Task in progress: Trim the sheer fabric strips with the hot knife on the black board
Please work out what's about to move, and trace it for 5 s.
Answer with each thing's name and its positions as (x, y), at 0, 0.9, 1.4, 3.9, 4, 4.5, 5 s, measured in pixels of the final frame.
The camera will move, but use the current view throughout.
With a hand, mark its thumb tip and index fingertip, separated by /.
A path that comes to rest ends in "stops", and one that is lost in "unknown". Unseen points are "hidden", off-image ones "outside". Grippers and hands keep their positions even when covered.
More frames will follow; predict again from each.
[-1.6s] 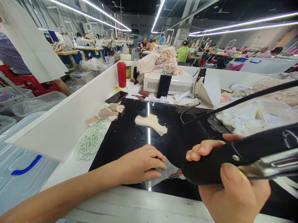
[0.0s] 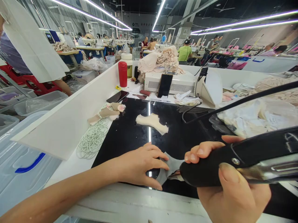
black electric hot knife: hidden (274, 151) (288, 150) hidden hidden hidden hidden
sheer fabric piece: (169, 167) (170, 168) (169, 168) (162, 156) (161, 156) (153, 131) (151, 121)
left hand: (163, 190)/(171, 175) (167, 196)/(174, 176) (166, 197)/(174, 177) (160, 152)/(159, 149) (161, 153)/(160, 148) (154, 129)/(153, 122) (151, 117)/(154, 111)
right hand: (217, 157)/(225, 140) (240, 146)/(255, 134) (232, 145)/(244, 136) unknown

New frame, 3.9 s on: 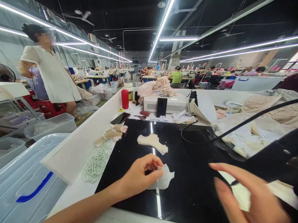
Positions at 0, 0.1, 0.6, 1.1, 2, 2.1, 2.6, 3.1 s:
sheer fabric piece: (163, 177) (163, 178) (154, 151) (152, 141) stops
left hand: (162, 174)/(160, 170) (162, 174)/(161, 169) (154, 149)/(154, 142) (152, 137)/(155, 131) (173, 165)/(179, 166) (184, 181)/(191, 183) (230, 220)/(230, 218) (234, 219)/(234, 216)

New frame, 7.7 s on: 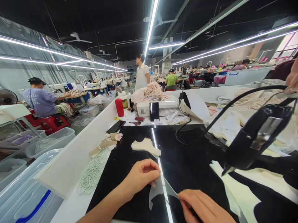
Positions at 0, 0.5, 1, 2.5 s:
sheer fabric piece: (161, 187) (161, 190) (160, 190) (168, 188)
left hand: (163, 174)/(158, 174) (161, 177)/(159, 179) (156, 174)/(159, 176) (160, 182)/(166, 186)

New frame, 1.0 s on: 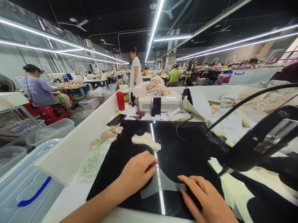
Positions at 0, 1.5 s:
sheer fabric piece: (159, 182) (167, 181)
left hand: (156, 167)/(159, 169) (159, 175)/(165, 178)

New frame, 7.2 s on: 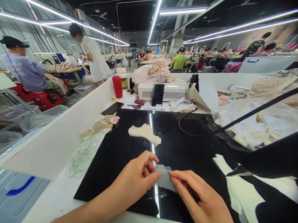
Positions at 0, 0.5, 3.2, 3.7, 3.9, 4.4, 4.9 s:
black electric hot knife: (277, 158) (277, 158) (257, 152) (228, 140) (228, 140) (222, 136) (214, 133)
sheer fabric piece: (164, 179) (161, 178) (172, 188) stops
left hand: (160, 175)/(157, 167) (152, 173)/(150, 181) (173, 196)/(167, 184) stops
right hand: (175, 180)/(170, 179) (171, 183)/(163, 174) (227, 151)/(234, 128) (192, 142)/(203, 130) (189, 139)/(201, 129) (182, 137)/(194, 129) (179, 135)/(190, 127)

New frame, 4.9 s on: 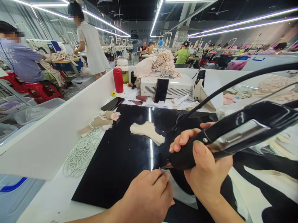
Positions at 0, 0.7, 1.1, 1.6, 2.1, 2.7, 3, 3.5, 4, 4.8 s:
black electric hot knife: (226, 135) outside outside outside outside outside outside outside (212, 170) (203, 178)
sheer fabric piece: (176, 189) (175, 190) (181, 197) (183, 199) (180, 196) (181, 195) (181, 194) (169, 187) (157, 187) (151, 194)
sheer fabric piece: (176, 189) (175, 190) (181, 197) (183, 199) (180, 196) (181, 195) (181, 194) (169, 187) (157, 187) (151, 194)
left hand: (176, 198)/(168, 185) (174, 197)/(170, 188) (187, 204)/(184, 191) (187, 202)/(184, 200) (189, 206)/(189, 203) (192, 215)/(194, 205) (192, 217)/(193, 206) (152, 194)/(157, 177) (142, 193)/(143, 187) (145, 198)/(145, 196)
right hand: (191, 138)/(202, 129) outside/(297, 174) outside outside/(296, 173) outside/(297, 176) outside outside (276, 200)/(277, 169) (180, 168)/(196, 149) (176, 180)/(188, 154)

